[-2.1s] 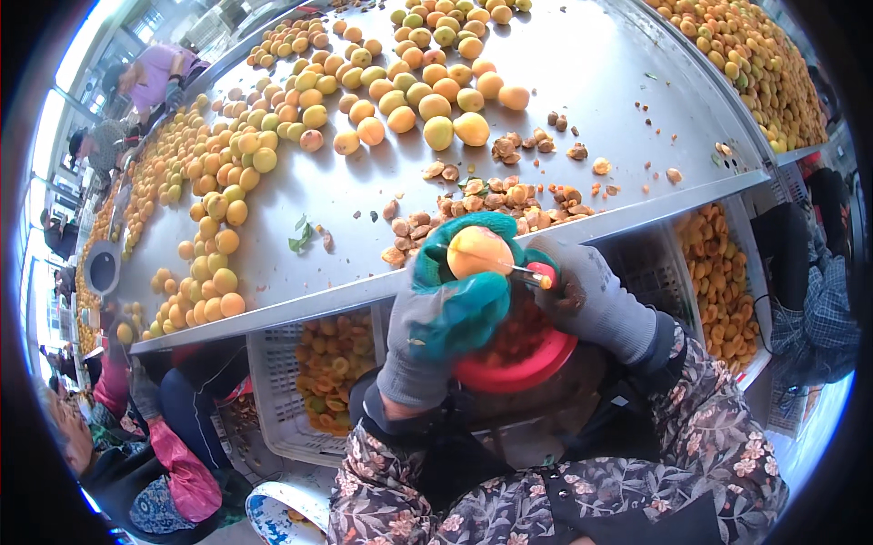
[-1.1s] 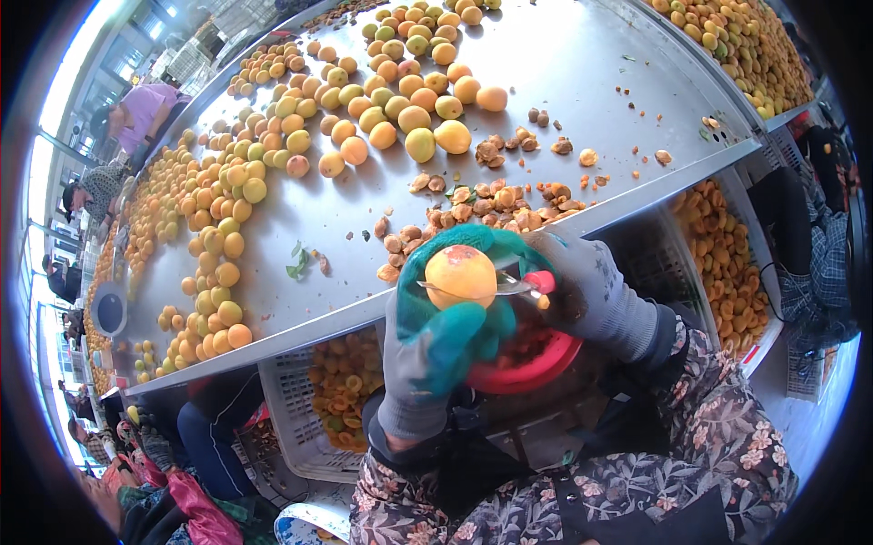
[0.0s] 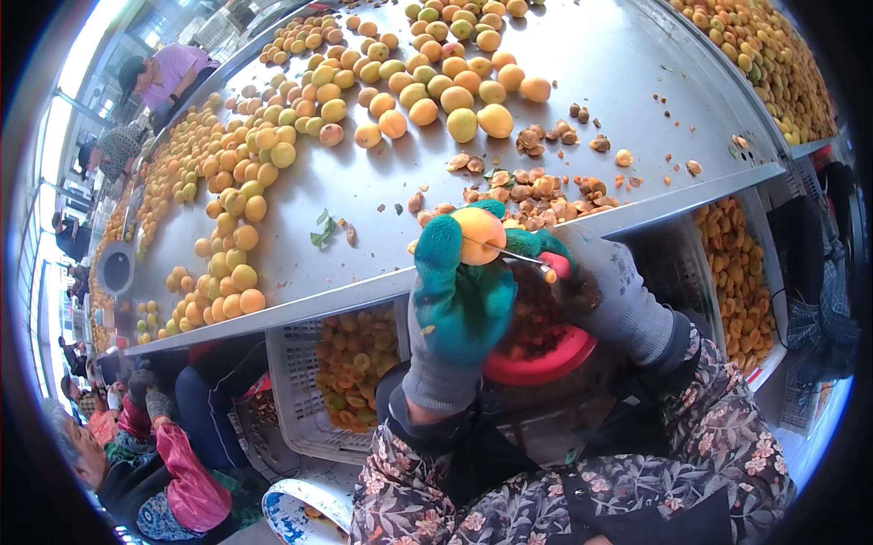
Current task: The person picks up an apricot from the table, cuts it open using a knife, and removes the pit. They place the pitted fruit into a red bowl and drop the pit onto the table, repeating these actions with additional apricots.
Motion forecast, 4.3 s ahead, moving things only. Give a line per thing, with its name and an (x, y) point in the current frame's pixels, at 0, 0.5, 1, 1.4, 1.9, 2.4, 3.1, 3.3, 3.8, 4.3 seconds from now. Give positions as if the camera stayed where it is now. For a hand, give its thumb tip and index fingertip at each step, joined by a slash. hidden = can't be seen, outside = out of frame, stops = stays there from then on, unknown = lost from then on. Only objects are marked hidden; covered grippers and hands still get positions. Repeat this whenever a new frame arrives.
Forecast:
red-handled pitting knife: (546, 264) (592, 276) (568, 270) (591, 183) (650, 150) (624, 243) (570, 237) (519, 230) (458, 253) (505, 244)
orange apricot with a blemish: (475, 236) (540, 259) (523, 258) (495, 249) (489, 263) (487, 270) (420, 232) (368, 246) (328, 248) (404, 243)
left hand: (416, 244)/(467, 210) (529, 264)/(545, 237) (544, 273)/(512, 218) (503, 247)/(475, 205) (509, 291)/(481, 226) (506, 283)/(461, 219) (379, 222)/(416, 188) (346, 243)/(367, 205) (305, 251)/(331, 212) (360, 221)/(402, 198)
right hand: (556, 281)/(549, 241) (566, 291)/(552, 218) (544, 289)/(535, 226) (553, 216)/(522, 212) (578, 169)/(512, 118) (571, 244)/(543, 198) (531, 235)/(505, 204) (473, 237)/(451, 208) (411, 259)/(403, 222) (425, 255)/(419, 204)

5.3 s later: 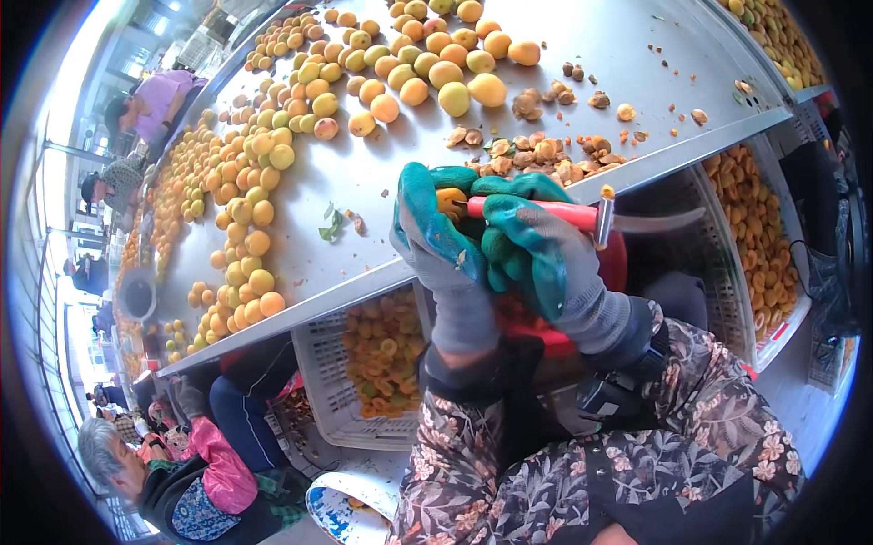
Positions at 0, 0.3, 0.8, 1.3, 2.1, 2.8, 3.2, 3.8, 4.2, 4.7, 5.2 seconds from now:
red-handled pitting knife: (573, 215) (582, 191) (586, 198) (594, 185) (598, 154) (685, 142) (667, 120) (589, 170) (568, 191) (557, 198) (547, 176)
orange apricot with a blemish: (452, 206) (471, 211) (454, 193) (462, 184) (466, 179) hidden hidden hidden hidden hidden hidden
yellow apricot: (362, 124) (362, 124) (362, 124) (362, 124) (362, 124) (362, 124) (353, 125) (529, 176) (519, 195) (508, 204) (498, 200)
left hand: (448, 193)/(436, 161) (481, 186)/(485, 152) (442, 166)/(443, 157) (419, 154)/(471, 146) (436, 147)/(455, 131) (356, 172)/(319, 139) (375, 138)/(361, 129) (529, 202)/(517, 136) (550, 220)/(515, 161) (535, 220)/(503, 179) (526, 211)/(479, 169)
right hand: (506, 200)/(489, 195) (528, 187)/(514, 179) (521, 185)/(498, 179) (552, 168)/(517, 175) (564, 154)/(556, 116) (649, 124)/(621, 97) (644, 137)/(619, 113) (573, 204)/(564, 177) (558, 225)/(556, 164) (547, 229)/(545, 174) (526, 211)/(539, 168)

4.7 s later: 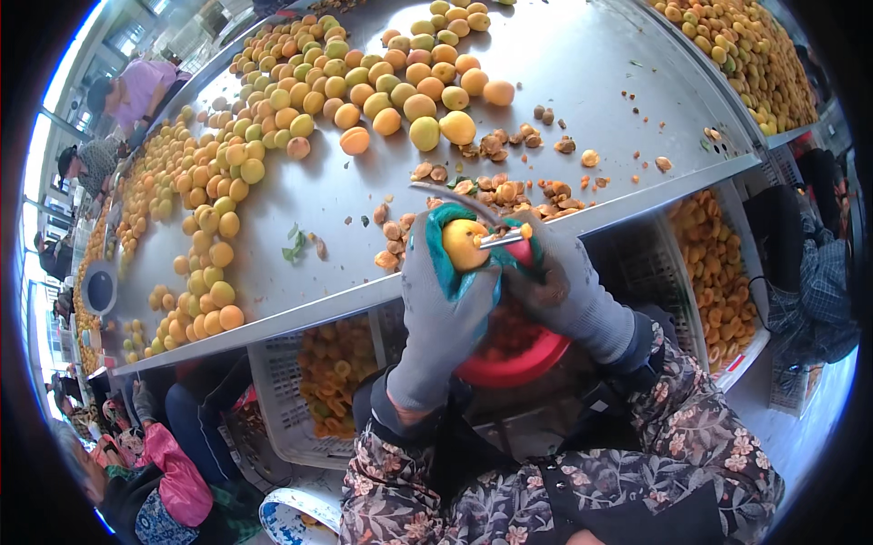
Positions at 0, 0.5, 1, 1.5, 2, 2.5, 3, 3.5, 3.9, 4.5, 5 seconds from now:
red-handled pitting knife: (513, 240) (493, 218) (526, 199) (588, 190) (480, 241) (498, 258) (521, 261) (517, 267) (516, 269) (546, 260) (529, 258)
yellow apricot: (465, 244) (451, 241) (488, 211) (475, 204) (413, 218) (423, 230) (450, 229) (467, 240) (457, 238) (496, 233) (481, 223)
left hand: (490, 260)/(463, 219) (482, 251)/(440, 209) (491, 225)/(468, 184) (499, 242)/(467, 163) (453, 246)/(418, 188) (453, 249)/(432, 189) (477, 255)/(457, 195) (489, 263)/(484, 217) (483, 260)/(462, 201) (511, 254)/(481, 190) (500, 250)/(485, 204)
right hand: (501, 269)/(504, 216) (483, 250)/(498, 209) (493, 240)/(492, 220) (543, 242)/(534, 215) (517, 279)/(508, 234) (526, 287)/(517, 248) (540, 289)/(530, 247) (529, 288)/(516, 249) (527, 283)/(516, 248) (539, 277)/(533, 241) (526, 280)/(522, 236)

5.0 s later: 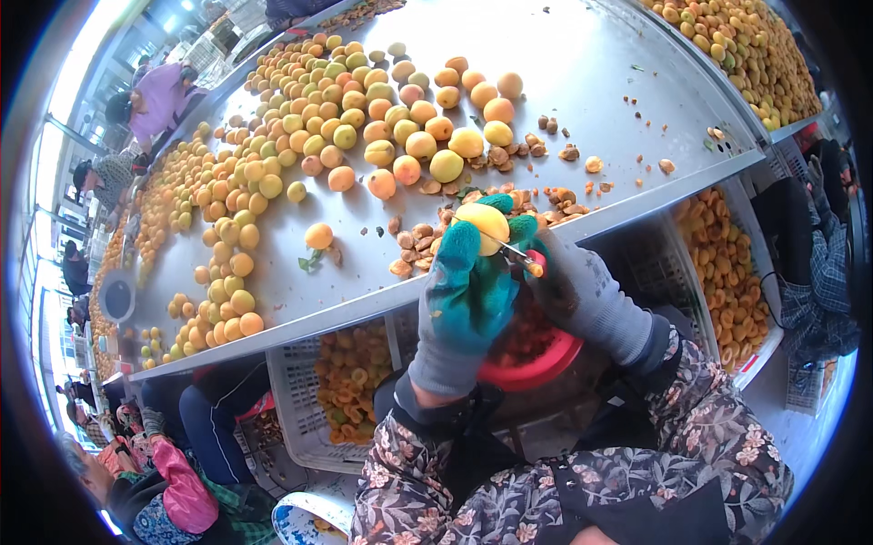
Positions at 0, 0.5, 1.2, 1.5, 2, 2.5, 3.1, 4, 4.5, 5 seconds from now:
red-handled pitting knife: (527, 259) (586, 267) (594, 242) (599, 192) (603, 174) (574, 164) (567, 170) stops
yellow apricot: (482, 228) (547, 254) (554, 239) (554, 200) (538, 207) (521, 214) hidden hidden (526, 497) (586, 450)
left hand: (503, 254)/(490, 212) (516, 239)/(551, 258) (554, 239)/(542, 214) (532, 213)/(520, 203) (545, 191)/(541, 188) (489, 193)/(500, 194) (548, 295)/(528, 277) (555, 422)/(548, 398) (528, 480)/(549, 472) (380, 482)/(339, 459)
right hand: (533, 284)/(528, 242) (569, 289)/(562, 201) (564, 263)/(555, 213) (570, 226)/(567, 196) (563, 216)/(567, 180) (583, 173)/(585, 140) (550, 256)/(552, 225) (601, 333)/(596, 311) (635, 486)/(605, 471) (629, 436)/(566, 439)

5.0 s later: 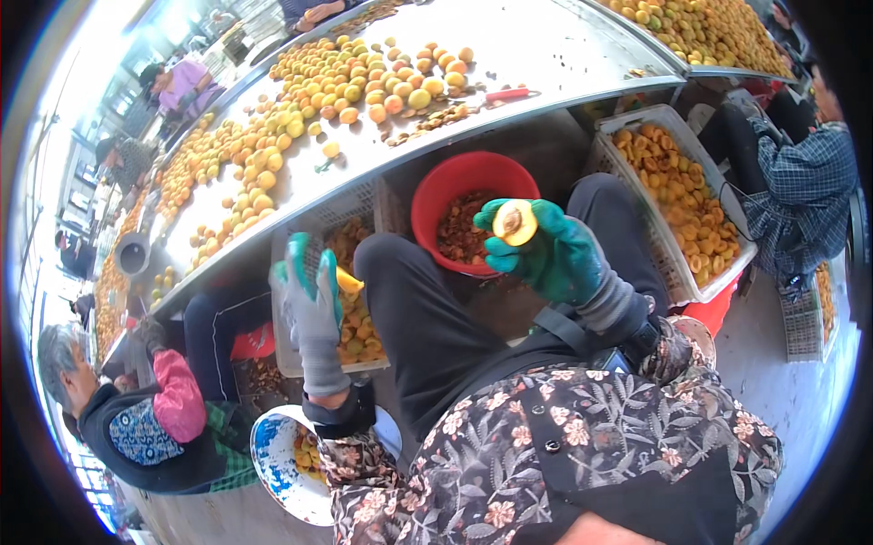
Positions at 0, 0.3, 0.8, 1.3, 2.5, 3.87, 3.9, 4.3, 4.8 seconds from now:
red-handled pitting knife: (502, 95) (502, 95) (502, 97) (521, 65) (553, 276) (493, 210) (492, 211) (498, 195) (506, 193)
yellow apricot: (514, 222) (447, 243) (473, 219) (446, 227) (434, 305) (408, 243) (412, 242) (407, 225) hidden
left hand: (349, 255)/(322, 229) (465, 243)/(452, 210) (453, 220)/(472, 202) (422, 209)/(457, 204) (458, 304)/(428, 257) (377, 207)/(416, 214) (382, 205)/(419, 213) (388, 189)/(419, 199) (406, 187)/(431, 202)
right hand: (544, 201)/(494, 211) (456, 256)/(443, 221) (504, 102)/(503, 88) (517, 73)/(509, 56) (515, 309)/(491, 290) (470, 222)/(466, 208) (468, 221)/(465, 207) (474, 200)/(468, 188) (469, 195)/(467, 182)

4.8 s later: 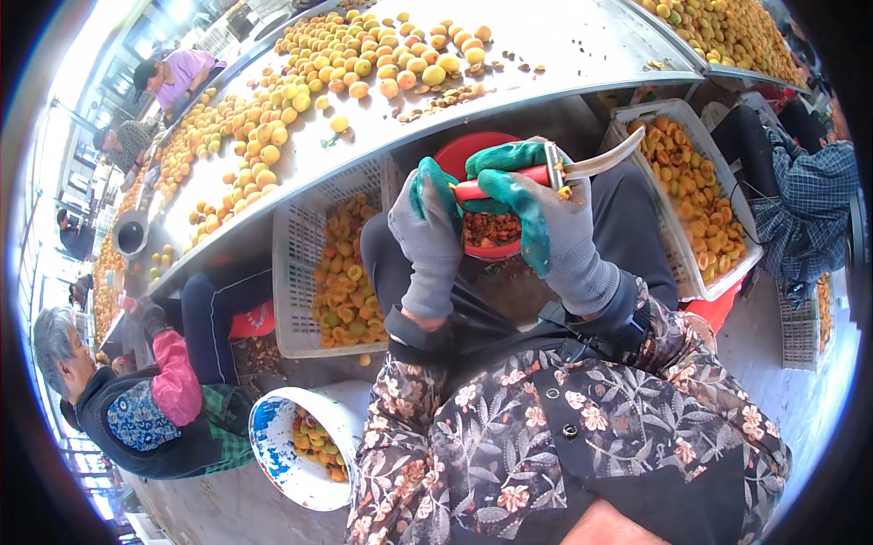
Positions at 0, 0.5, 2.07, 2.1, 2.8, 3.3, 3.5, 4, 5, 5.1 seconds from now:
red-handled pitting knife: (532, 176) (493, 198) (525, 75) (530, 78) (521, 75) (513, 104) (507, 104) (489, 119) (511, 113) (503, 124)
orange-red apricot: (389, 89) (389, 89) (389, 89) (389, 89) (384, 97) (464, 96) (464, 101) (453, 112) (437, 104) (438, 105)
left hand: (424, 164)/(449, 181) (439, 166)/(481, 175) (490, 164)/(519, 166) (479, 161)/(508, 162) (396, 107)/(376, 102) (471, 109)/(462, 82) (470, 115)/(464, 84) (454, 124)/(450, 96) (444, 116)/(443, 86) (446, 121)/(442, 86)
right hand: (494, 176)/(492, 162) (489, 208)/(469, 174) (534, 27)/(517, 32) (539, 28)/(521, 33) (511, 82)/(495, 78) (502, 113)/(500, 89) (494, 117)/(491, 101) (479, 134)/(475, 105) (497, 127)/(492, 116) (498, 136)/(493, 122)

